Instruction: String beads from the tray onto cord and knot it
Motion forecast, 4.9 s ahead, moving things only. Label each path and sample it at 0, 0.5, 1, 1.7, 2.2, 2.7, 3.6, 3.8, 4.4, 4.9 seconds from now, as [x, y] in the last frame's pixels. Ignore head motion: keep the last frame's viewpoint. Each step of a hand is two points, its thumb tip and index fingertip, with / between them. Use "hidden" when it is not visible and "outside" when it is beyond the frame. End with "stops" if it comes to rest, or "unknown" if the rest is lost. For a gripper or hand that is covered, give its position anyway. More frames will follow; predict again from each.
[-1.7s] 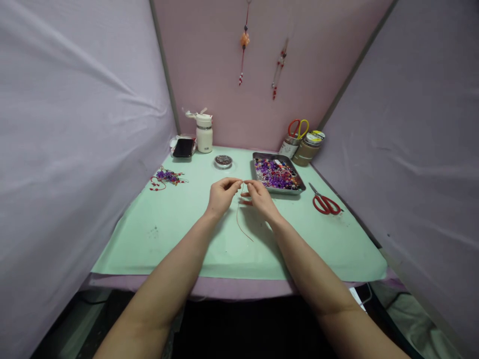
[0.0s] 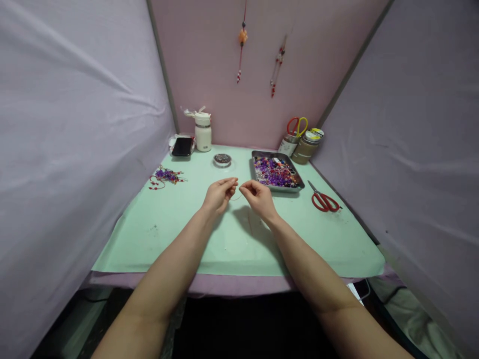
left hand: [238, 179]/[236, 179] [244, 185]/[242, 186] [242, 185]/[240, 187] [237, 183]/[235, 184] [242, 189]/[240, 191] [240, 186]/[236, 186] [239, 188]/[240, 190] stops
right hand: [242, 187]/[242, 191] [246, 182]/[242, 181] [242, 185]/[244, 189] [252, 181]/[253, 185] [249, 181]/[253, 185] [247, 183]/[251, 184] [244, 186]/[242, 188] stops

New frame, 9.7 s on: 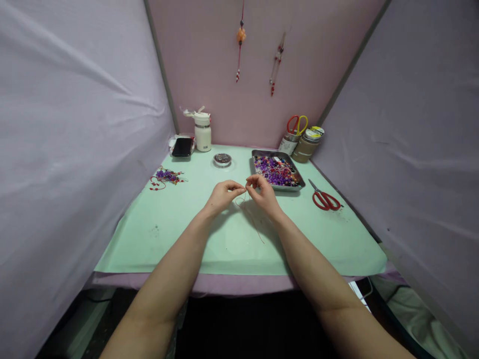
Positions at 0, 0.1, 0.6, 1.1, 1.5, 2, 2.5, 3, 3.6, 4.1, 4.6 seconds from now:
thin orange cord: [245, 198] [245, 198] [239, 194] [236, 202] [232, 199] [233, 200] [230, 203] [235, 203] stops
left hand: [245, 190]/[245, 191] [246, 188]/[246, 190] [241, 181]/[241, 182] [242, 187]/[241, 189] [242, 187]/[240, 188] [239, 181]/[235, 184] [237, 181]/[235, 183] [242, 185]/[242, 185] [241, 183]/[240, 184] [240, 182]/[240, 182] [243, 186]/[244, 187]
right hand: [248, 187]/[248, 181] [247, 187]/[247, 181] [253, 190]/[249, 184] [242, 195]/[232, 196] [230, 203]/[227, 207] [217, 234]/[212, 238] [232, 216]/[234, 223] [241, 194]/[247, 203] [244, 198]/[247, 204] [243, 198]/[247, 203] [243, 187]/[245, 197]

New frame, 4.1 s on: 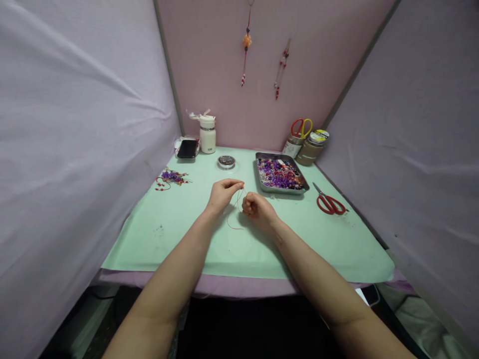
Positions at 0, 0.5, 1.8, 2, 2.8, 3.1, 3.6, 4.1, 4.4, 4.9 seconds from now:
thin orange cord: [237, 204] [239, 204] [260, 206] [261, 205] [249, 201] stops
left hand: [244, 184]/[244, 184] [247, 188]/[248, 188] [255, 204]/[256, 206] [256, 205]/[257, 206] [252, 188]/[251, 188] [252, 190]/[252, 191] [251, 191]/[252, 190] [248, 187]/[249, 186] [248, 186]/[248, 185] [252, 191]/[251, 192]
right hand: [247, 200]/[251, 205] [247, 189]/[248, 199] [291, 171]/[291, 173] [293, 171]/[293, 173] [262, 186]/[262, 184] [257, 184]/[255, 185] [254, 190]/[255, 193] [255, 190]/[256, 190] [252, 192]/[254, 195] [254, 191]/[251, 187]

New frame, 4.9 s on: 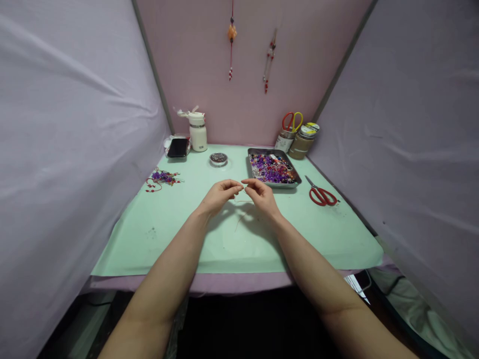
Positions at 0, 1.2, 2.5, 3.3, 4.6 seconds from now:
left hand: [243, 187]/[243, 188] [241, 187]/[239, 189] [235, 184]/[232, 186] [242, 187]/[242, 190] [242, 186]/[241, 188]
right hand: [245, 187]/[243, 184] [251, 183]/[254, 186] [241, 194]/[242, 195] [244, 187]/[245, 191] [245, 186]/[245, 189]

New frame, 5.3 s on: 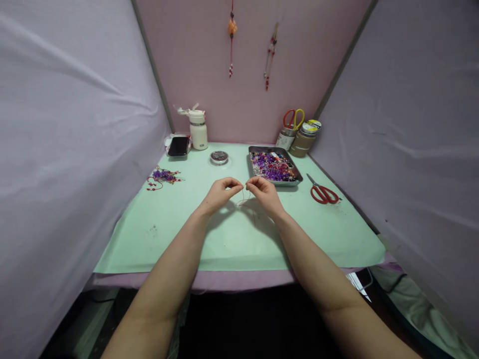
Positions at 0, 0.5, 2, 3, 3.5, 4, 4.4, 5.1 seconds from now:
thin orange cord: [244, 196] [246, 196] [232, 198] [233, 199] [235, 199] [238, 201] [240, 201] [241, 206]
right hand: [247, 184]/[247, 185] [248, 185]/[248, 183] [231, 203]/[228, 206] [239, 194]/[238, 201] [240, 190]/[241, 198] [240, 188]/[244, 187] [246, 184]/[244, 184] [248, 186]/[252, 192]

